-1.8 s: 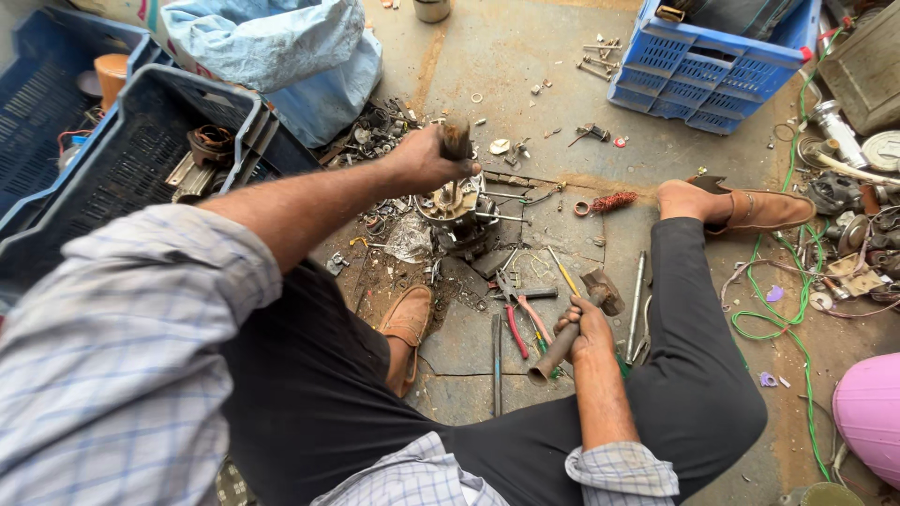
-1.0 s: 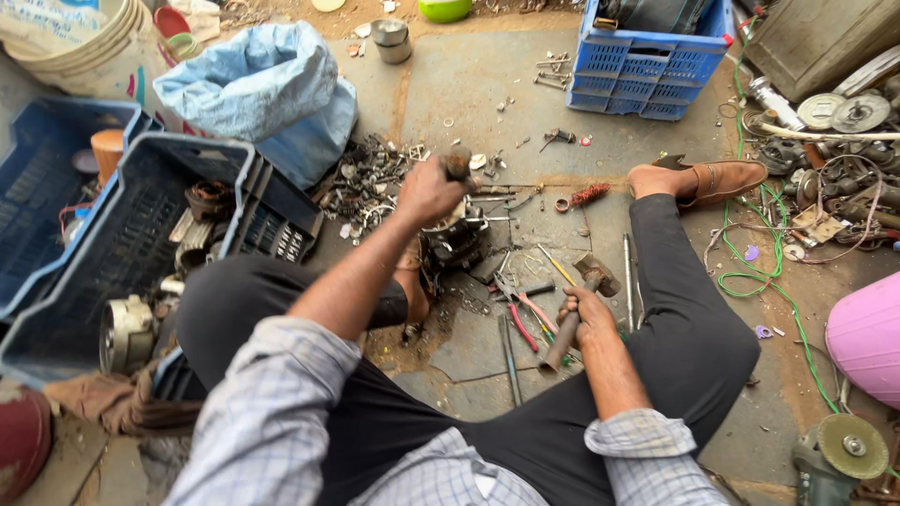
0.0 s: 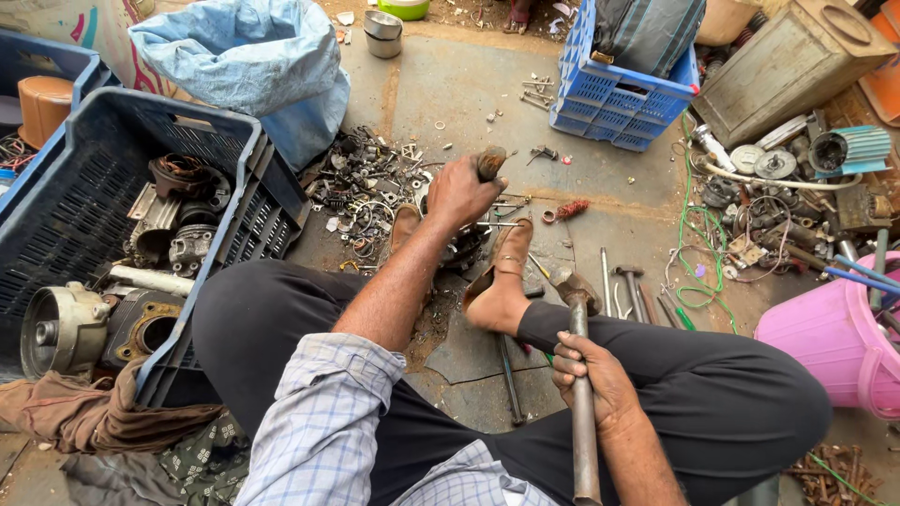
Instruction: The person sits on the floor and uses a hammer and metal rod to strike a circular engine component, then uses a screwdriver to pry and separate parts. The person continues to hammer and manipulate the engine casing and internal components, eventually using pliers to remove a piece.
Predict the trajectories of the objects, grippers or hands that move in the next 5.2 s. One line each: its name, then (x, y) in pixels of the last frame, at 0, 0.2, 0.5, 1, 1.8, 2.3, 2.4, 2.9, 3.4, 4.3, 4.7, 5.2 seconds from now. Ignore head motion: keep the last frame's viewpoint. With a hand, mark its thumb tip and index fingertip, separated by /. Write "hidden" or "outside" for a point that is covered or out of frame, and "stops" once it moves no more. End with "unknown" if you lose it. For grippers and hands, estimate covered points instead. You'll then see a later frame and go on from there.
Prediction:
sledge hammer with metal handle: (581, 372) (580, 363) (571, 365) (577, 352) (626, 187) (747, 221) (676, 163) (698, 164) (716, 149) (743, 188) (647, 97) (673, 88)
large dark-handled screwdriver: (482, 170) (480, 167) (484, 167) (485, 167) (514, 184) (517, 180) (517, 176) (514, 174) (497, 150) (493, 154) (500, 155) (501, 162)
left hand: (504, 183)/(488, 170) (500, 176)/(492, 158) (503, 174)/(509, 159) (507, 169)/(500, 168) (539, 174)/(531, 171) (539, 169)/(533, 165) (540, 169)/(534, 161) (540, 166)/(527, 159) (520, 126)/(512, 128) (522, 142)/(504, 129) (520, 138)/(510, 131) (523, 141)/(513, 134)
right hand: (566, 334)/(571, 343) (564, 330)/(570, 341) (555, 335)/(559, 342) (559, 328)/(562, 332) (611, 209)/(622, 210) (642, 171)/(647, 180) (624, 195)/(634, 196) (621, 193)/(629, 209) (598, 132)/(611, 152) (610, 126)/(630, 134) (625, 127)/(641, 136) (628, 135)/(643, 143)

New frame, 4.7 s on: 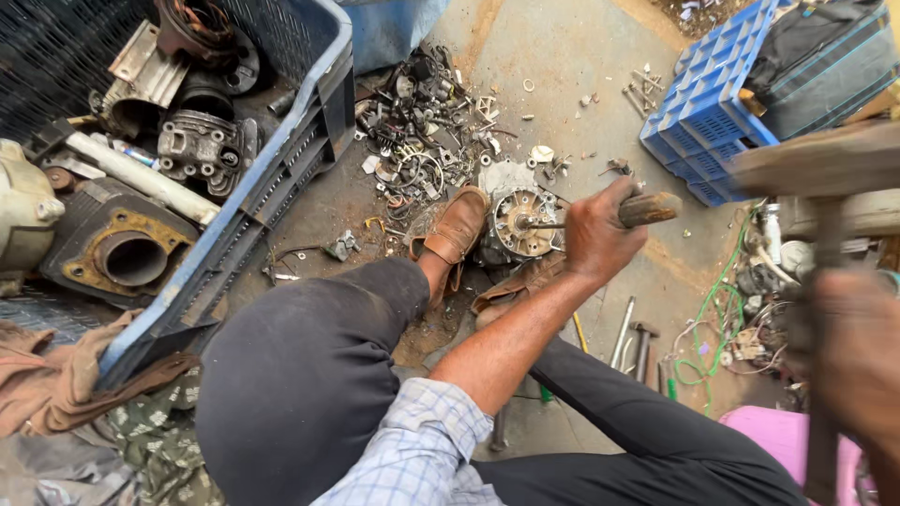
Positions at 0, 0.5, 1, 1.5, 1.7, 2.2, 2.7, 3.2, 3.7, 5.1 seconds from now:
sledge hammer with metal handle: (825, 260) (859, 264) (865, 278) (876, 484) (839, 385) (722, 269) (637, 322) (601, 331) (588, 320) (588, 320)
large dark-handled screwdriver: (605, 216) (600, 224) (595, 225) (592, 233) (600, 227) (593, 223) (587, 221) (574, 226) (590, 237) (585, 289)
engine casing with round plate: (520, 219) (520, 219) (520, 219) (520, 219) (520, 219) (520, 219) (520, 219) (520, 219) (516, 226) (515, 239)
left hand: (640, 210)/(634, 198) (639, 214)/(635, 201) (637, 230)/(624, 208) (634, 249)/(621, 219) (641, 241)/(630, 209) (627, 229)/(623, 211) (618, 224)/(605, 214) (593, 241)/(586, 204) (506, 249)/(505, 192) (532, 213)/(526, 211)
right hand: (788, 290)/(789, 298) (776, 291)/(778, 299) (760, 280)/(768, 286) (750, 276)/(761, 281) (740, 286)/(751, 290) (696, 312)/(703, 316) (621, 287)/(616, 293) (624, 271)/(656, 280) (594, 253)/(589, 218) (596, 314)/(600, 303)

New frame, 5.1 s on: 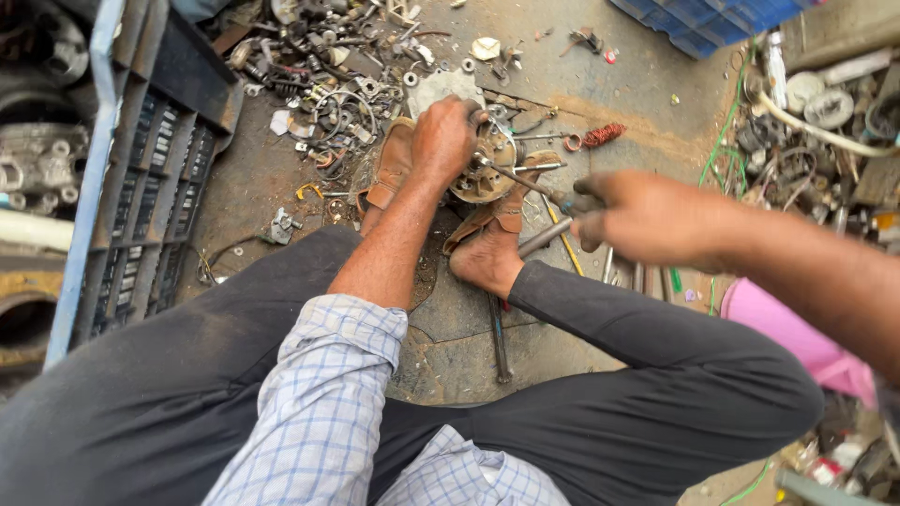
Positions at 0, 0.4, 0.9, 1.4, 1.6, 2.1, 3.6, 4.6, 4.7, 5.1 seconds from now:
large dark-handled screwdriver: (557, 197) (564, 205) (565, 219) (564, 238) (561, 240) (511, 268) (558, 233) (561, 234) (562, 234) (553, 209)
left hand: (484, 113)/(478, 113) (482, 117)/(477, 116) (481, 119)/(475, 119) (465, 129)/(478, 116) (476, 123)/(472, 119) (473, 126)/(467, 122) (458, 127)/(455, 122) (462, 119)/(454, 117) stops
right hand: (574, 226)/(580, 207) (586, 247)/(587, 200) (594, 270)/(589, 212) (590, 289)/(588, 227) (576, 274)/(569, 225) (501, 322)/(511, 264) (583, 263)/(567, 229) (589, 280)/(569, 234) (590, 281)/(570, 235) (583, 255)/(564, 214)

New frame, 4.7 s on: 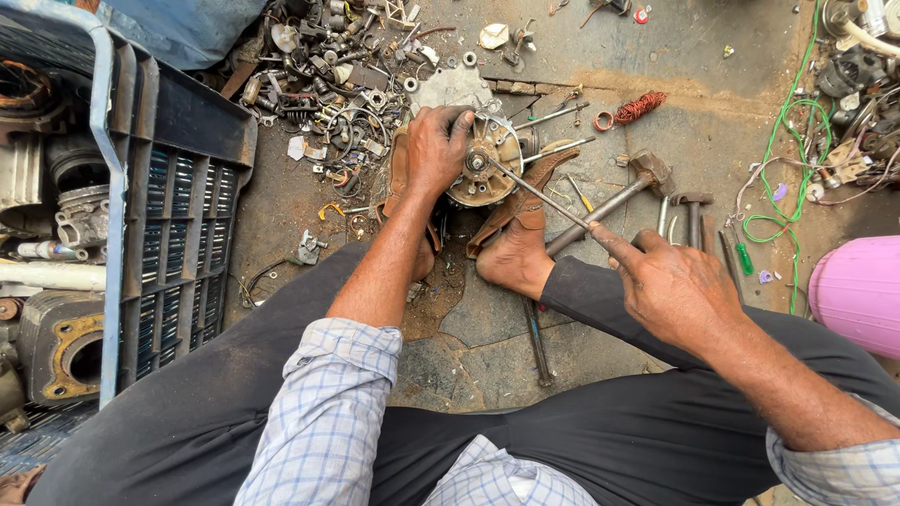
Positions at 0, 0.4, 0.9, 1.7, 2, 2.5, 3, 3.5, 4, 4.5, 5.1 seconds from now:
large dark-handled screwdriver: (584, 224) (562, 203) (584, 195) (600, 215) (596, 228) (566, 225) (586, 180) (619, 177) (709, 194) (729, 197) (729, 197)
yellow screwdriver with green handle: (586, 202) (586, 202) (586, 202) (586, 202) (586, 202) (586, 202) (586, 202) (586, 202) (586, 202) (631, 216) (777, 190)
engine casing with round plate: (475, 152) (474, 149) (469, 152) (467, 154) (469, 158) (470, 153) (470, 154) (470, 143) (473, 143) (476, 150) (474, 126)
left hand: (473, 114)/(467, 111) (471, 114)/(466, 111) (467, 115)/(463, 112) (459, 117)/(457, 113) (461, 120)/(455, 116) (463, 116)/(456, 112) (467, 117)/(465, 113) (465, 106)/(457, 102) (461, 112)/(461, 107) (468, 121)/(460, 115) (464, 82)/(454, 69)
right hand: (619, 271)/(594, 223) (599, 248)/(578, 204) (650, 229)/(598, 198) (622, 237)/(586, 203) (626, 261)/(592, 224) (596, 259)/(579, 220) (648, 200)/(603, 180) (651, 208)/(629, 178) (713, 220)/(727, 208) (625, 278)/(638, 265) (785, 231)/(774, 229)

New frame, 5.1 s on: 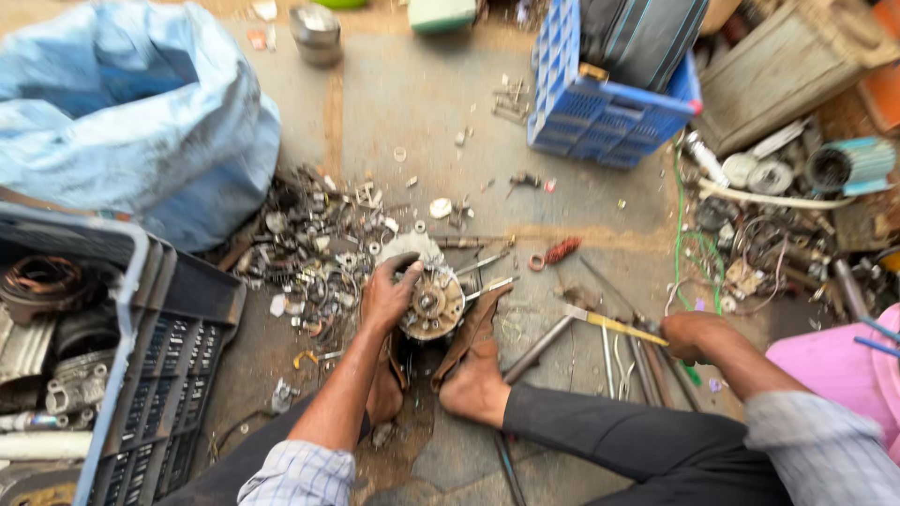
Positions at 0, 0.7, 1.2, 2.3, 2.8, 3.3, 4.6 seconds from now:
yellow screwdriver with green handle: (629, 330) (720, 322) (566, 339) (470, 363) (471, 385) (482, 386) (537, 348)
engine casing with round plate: (426, 295) (425, 339) stops
left hand: (418, 264)/(411, 254) (526, 354)/(504, 313) (410, 357)/(395, 323) (392, 346)/(346, 315) (392, 368)/(353, 336) (387, 375)/(373, 336) (509, 376)/(513, 352)
right hand: (692, 356)/(685, 355) (588, 281)/(582, 269) (590, 300)/(584, 281) (530, 345)/(523, 318) (546, 353)/(530, 332) (518, 362)/(522, 344) (508, 385)/(497, 369)

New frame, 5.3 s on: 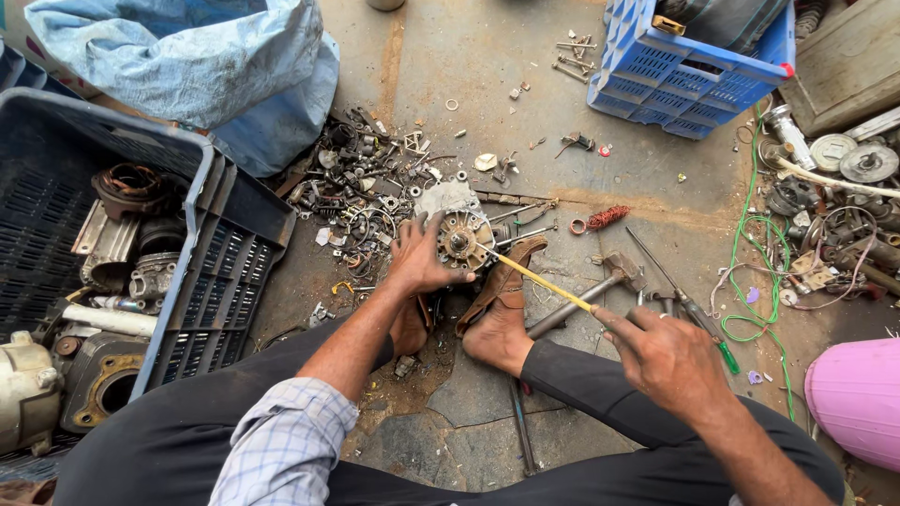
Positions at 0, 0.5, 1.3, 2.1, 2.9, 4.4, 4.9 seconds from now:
yellow screwdriver with green handle: (560, 291) (555, 280) (533, 259) (567, 262) (567, 248) (562, 257) (570, 258)
left hand: (469, 287)/(437, 211) (475, 291)/(438, 211) (474, 294)/(447, 211) (472, 292)/(450, 210) (470, 293)/(448, 212) (473, 288)/(454, 224) (467, 294)/(463, 241)
right hand: (616, 341)/(597, 311) (632, 325)/(592, 288) (584, 284)/(568, 260) (616, 280)/(606, 261) (617, 257)/(605, 244) (603, 281)/(599, 261) (611, 270)/(606, 255)

